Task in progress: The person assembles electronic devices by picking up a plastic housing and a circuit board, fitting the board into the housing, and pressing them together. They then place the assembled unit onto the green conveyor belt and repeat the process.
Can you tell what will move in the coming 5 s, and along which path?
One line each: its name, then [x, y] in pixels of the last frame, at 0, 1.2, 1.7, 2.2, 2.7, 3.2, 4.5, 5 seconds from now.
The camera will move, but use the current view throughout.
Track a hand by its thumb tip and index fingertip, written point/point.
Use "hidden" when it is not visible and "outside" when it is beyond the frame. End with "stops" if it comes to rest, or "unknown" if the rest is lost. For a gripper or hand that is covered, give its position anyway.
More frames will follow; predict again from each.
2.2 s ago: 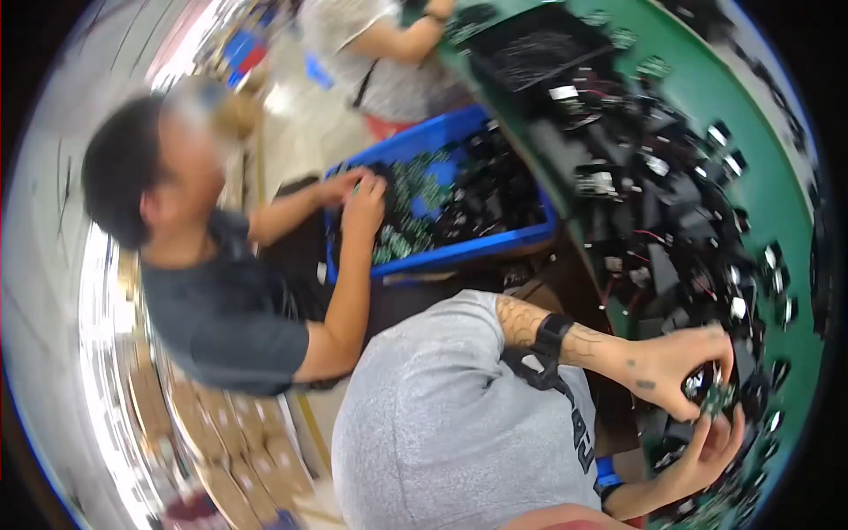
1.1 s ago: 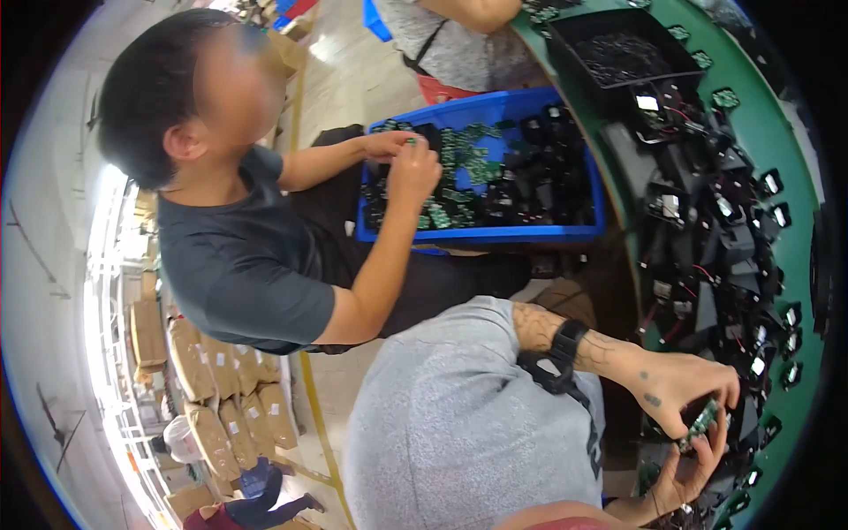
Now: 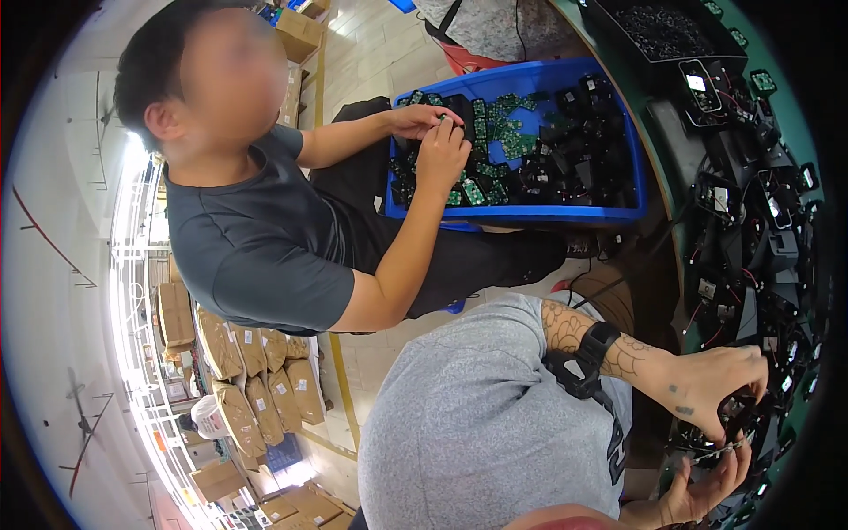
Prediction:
black plastic housing: [733, 416] [728, 428] [729, 444] [733, 463] [715, 470] [712, 470] [709, 467] [763, 451]
green circuit board: [730, 441] [725, 441] [731, 449] [734, 466] [713, 475] [712, 473] [711, 467] [765, 452]
left hand: [712, 441]/[749, 394] [719, 436]/[749, 432] [714, 455]/[751, 438] [715, 474]/[753, 461] [701, 486]/[749, 455] [699, 486]/[748, 461] [702, 465]/[741, 475] unknown
right hand: [699, 456]/[733, 450] [708, 444]/[735, 438] [707, 452]/[733, 447] [712, 468]/[739, 463] [691, 493]/[730, 485] [708, 486]/[737, 478] [709, 474]/[731, 472] [695, 507]/[721, 502]

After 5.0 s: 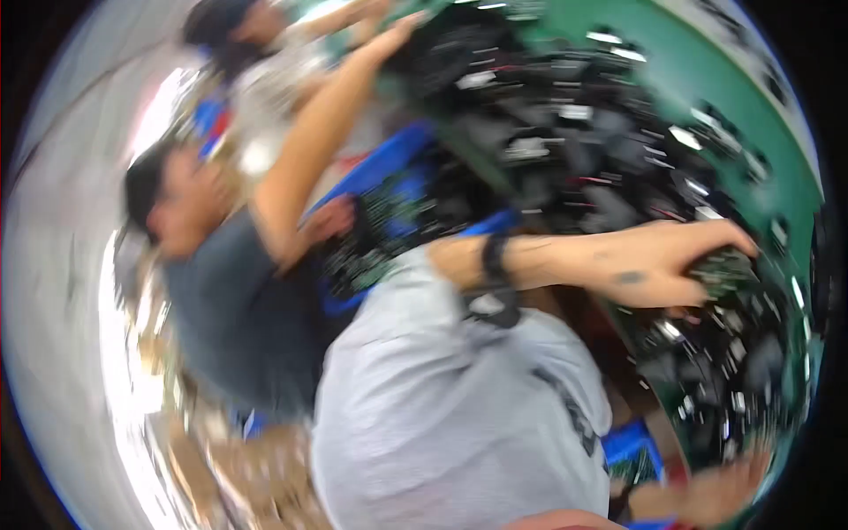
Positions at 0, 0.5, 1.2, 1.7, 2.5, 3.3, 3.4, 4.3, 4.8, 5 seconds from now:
black plastic housing: [718, 276] [641, 273] [655, 278] [650, 280] outside [510, 7] stops
green circuit board: [721, 274] [643, 271] [656, 275] [651, 280] outside [510, 5] stops
bunch of black plastic housings: hidden hidden hidden hidden hidden [577, 36] [582, 35] [663, 86] [689, 100] [700, 108]
left hand: [693, 295]/[743, 255] [653, 276]/[668, 247] [662, 284]/[678, 252] [661, 283]/[674, 248] [549, 6]/outside [605, 37]/[583, 15] [606, 45]/[584, 16] [667, 78]/[662, 73] [708, 122]/[690, 85] [715, 125]/[700, 91]
right hand: [722, 383]/[750, 356] [728, 410]/[747, 399] [745, 439]/[752, 441] [734, 466]/[739, 471] [730, 459]/[738, 462] [730, 461]/[736, 464] [730, 461]/[736, 463] [726, 460]/[733, 462] stops

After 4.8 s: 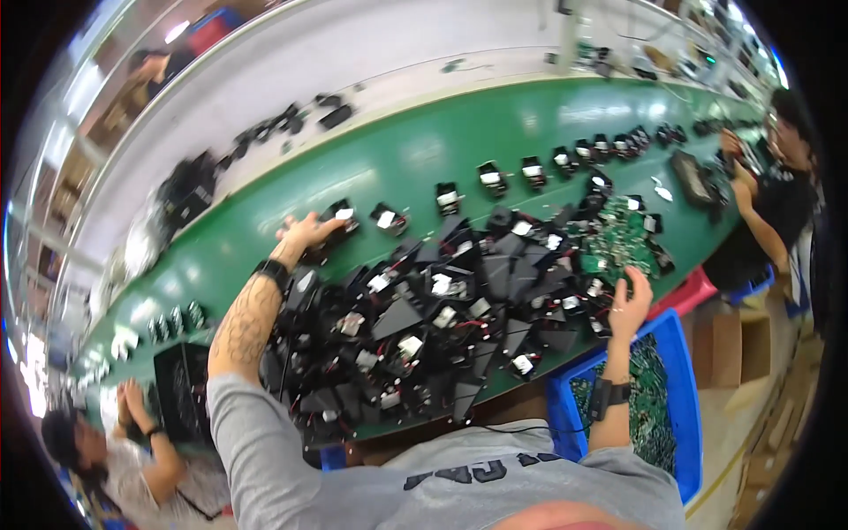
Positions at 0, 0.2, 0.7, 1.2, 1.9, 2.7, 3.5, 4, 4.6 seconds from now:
bunch of black plastic housings: [327, 229] [335, 224] [353, 224] [374, 218] [361, 221] [255, 226] [206, 328] [208, 339] [215, 344]
left hand: [346, 226]/[322, 216] [350, 222]/[328, 211] [370, 221]/[344, 218] [377, 215]/[357, 209] [369, 214]/[348, 212] [258, 220]/[269, 213] [215, 331]/[205, 322] [214, 341]/[195, 335] [224, 344]/[202, 341]
right hand: [625, 285]/[631, 273] [626, 290]/[633, 279] [631, 283]/[637, 272] [637, 273]/[642, 264] [636, 264]/[640, 255] [636, 264]/[638, 255] [643, 266]/[646, 256] stops

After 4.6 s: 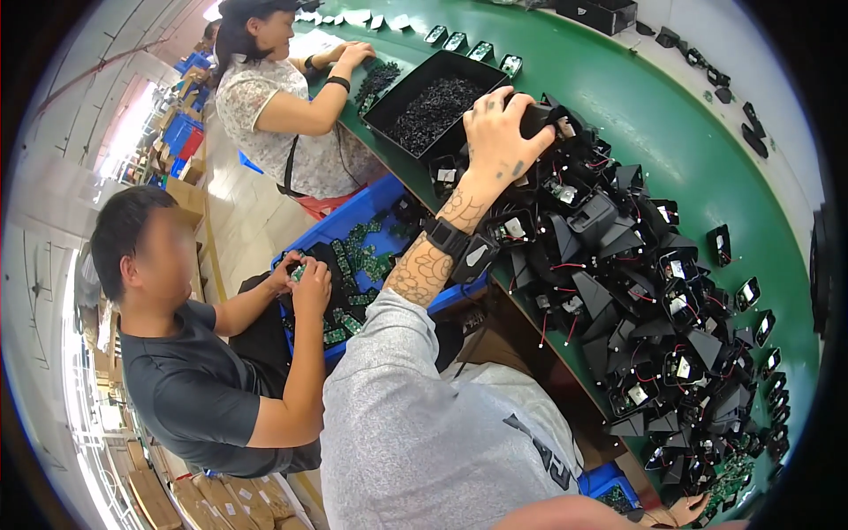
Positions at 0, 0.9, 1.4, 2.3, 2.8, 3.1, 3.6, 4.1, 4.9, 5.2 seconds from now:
bunch of black plastic housings: [542, 123] [528, 133] [540, 144] [540, 144] hidden hidden hidden hidden hidden hidden
black plastic housing: [719, 245] [719, 245] [719, 245] [719, 245] [719, 245] [693, 219] [748, 293] [664, 414] [650, 397] [640, 392]
green circuit board: hidden hidden hidden hidden hidden hidden outside [710, 425] [671, 420] [666, 405]
left hand: [548, 133]/[529, 105] [536, 139]/[508, 105] [528, 147]/[535, 123] [444, 138]/[454, 113] [680, 165]/[687, 152] [678, 208]/[699, 204] [737, 293]/[743, 244] [662, 449]/[697, 395] [665, 427]/[678, 394] [652, 412]/[670, 392]
right hand: [703, 500]/[708, 499] [702, 495]/[708, 495] [703, 495]/[708, 494] [695, 510]/[702, 512] [681, 521]/[687, 524] [683, 513]/[686, 518] outside [693, 455]/[722, 461] [668, 453]/[687, 458] [672, 422]/[687, 410]

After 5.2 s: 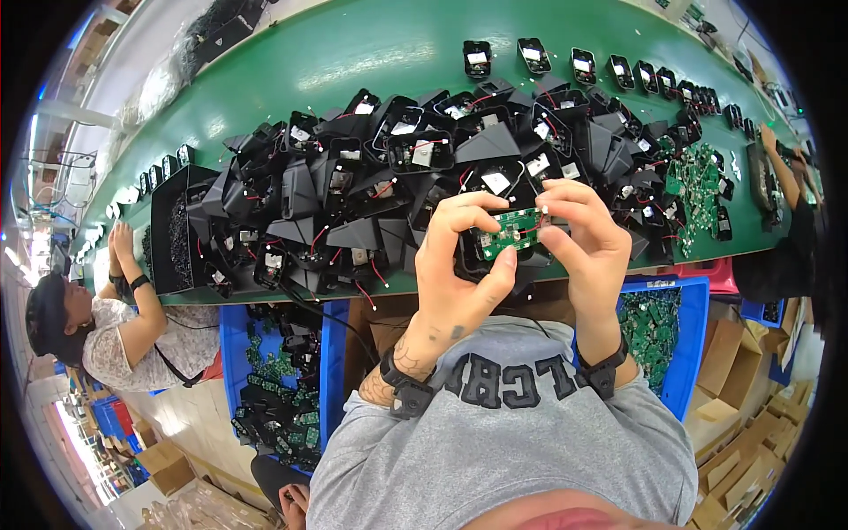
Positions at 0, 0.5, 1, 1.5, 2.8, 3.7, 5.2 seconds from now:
black plastic housing: [485, 248] [470, 243] [490, 248] [503, 242] [507, 241] [514, 247] [522, 252]
green circuit board: [511, 232] [490, 218] [499, 223] [507, 226] [509, 231] [517, 238] [542, 258]
left hand: [507, 253]/[492, 224] [481, 236]/[467, 215] [489, 236]/[494, 212] [502, 232]/[508, 203] [509, 234]/[515, 204] [521, 245]/[530, 209] [535, 273]/[541, 209]
right hand: [542, 234]/[545, 208] [515, 235]/[520, 227] [517, 236]/[525, 227] [521, 231]/[522, 223] [526, 233]/[529, 228] [533, 243]/[548, 222] [551, 291]/[571, 241]

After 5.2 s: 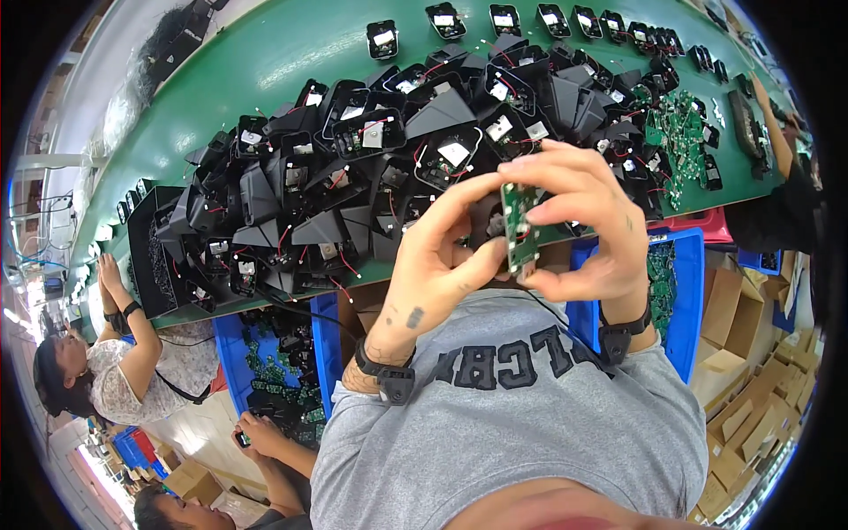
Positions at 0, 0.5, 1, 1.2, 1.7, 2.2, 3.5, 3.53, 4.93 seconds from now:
black plastic housing: [493, 225] [496, 214] [509, 207] [516, 209] [519, 215] [520, 206] [258, 83] stops
green circuit board: [519, 228] [513, 222] [514, 217] [522, 209] [520, 216] [520, 206] [257, 81] stops
black plastic housing: [382, 38] [382, 38] [382, 38] [382, 38] [382, 38] [382, 38] [362, 47] [357, 46] [465, 200]
left hand: [506, 248]/[504, 178] [494, 227]/[487, 140] [510, 235]/[482, 147] [515, 244]/[481, 143] [525, 251]/[490, 146] [525, 237]/[499, 142] [364, 47]/[343, 53] [358, 46]/[341, 51] [477, 236]/[434, 151]
right hand: [526, 265]/[538, 211] [518, 258]/[509, 217] [526, 233]/[523, 167] [526, 209]/[513, 158] [528, 214]/[515, 160] [531, 203]/[525, 151] [712, 139]/[716, 135] [712, 136]/[716, 132] [568, 228]/[501, 151]

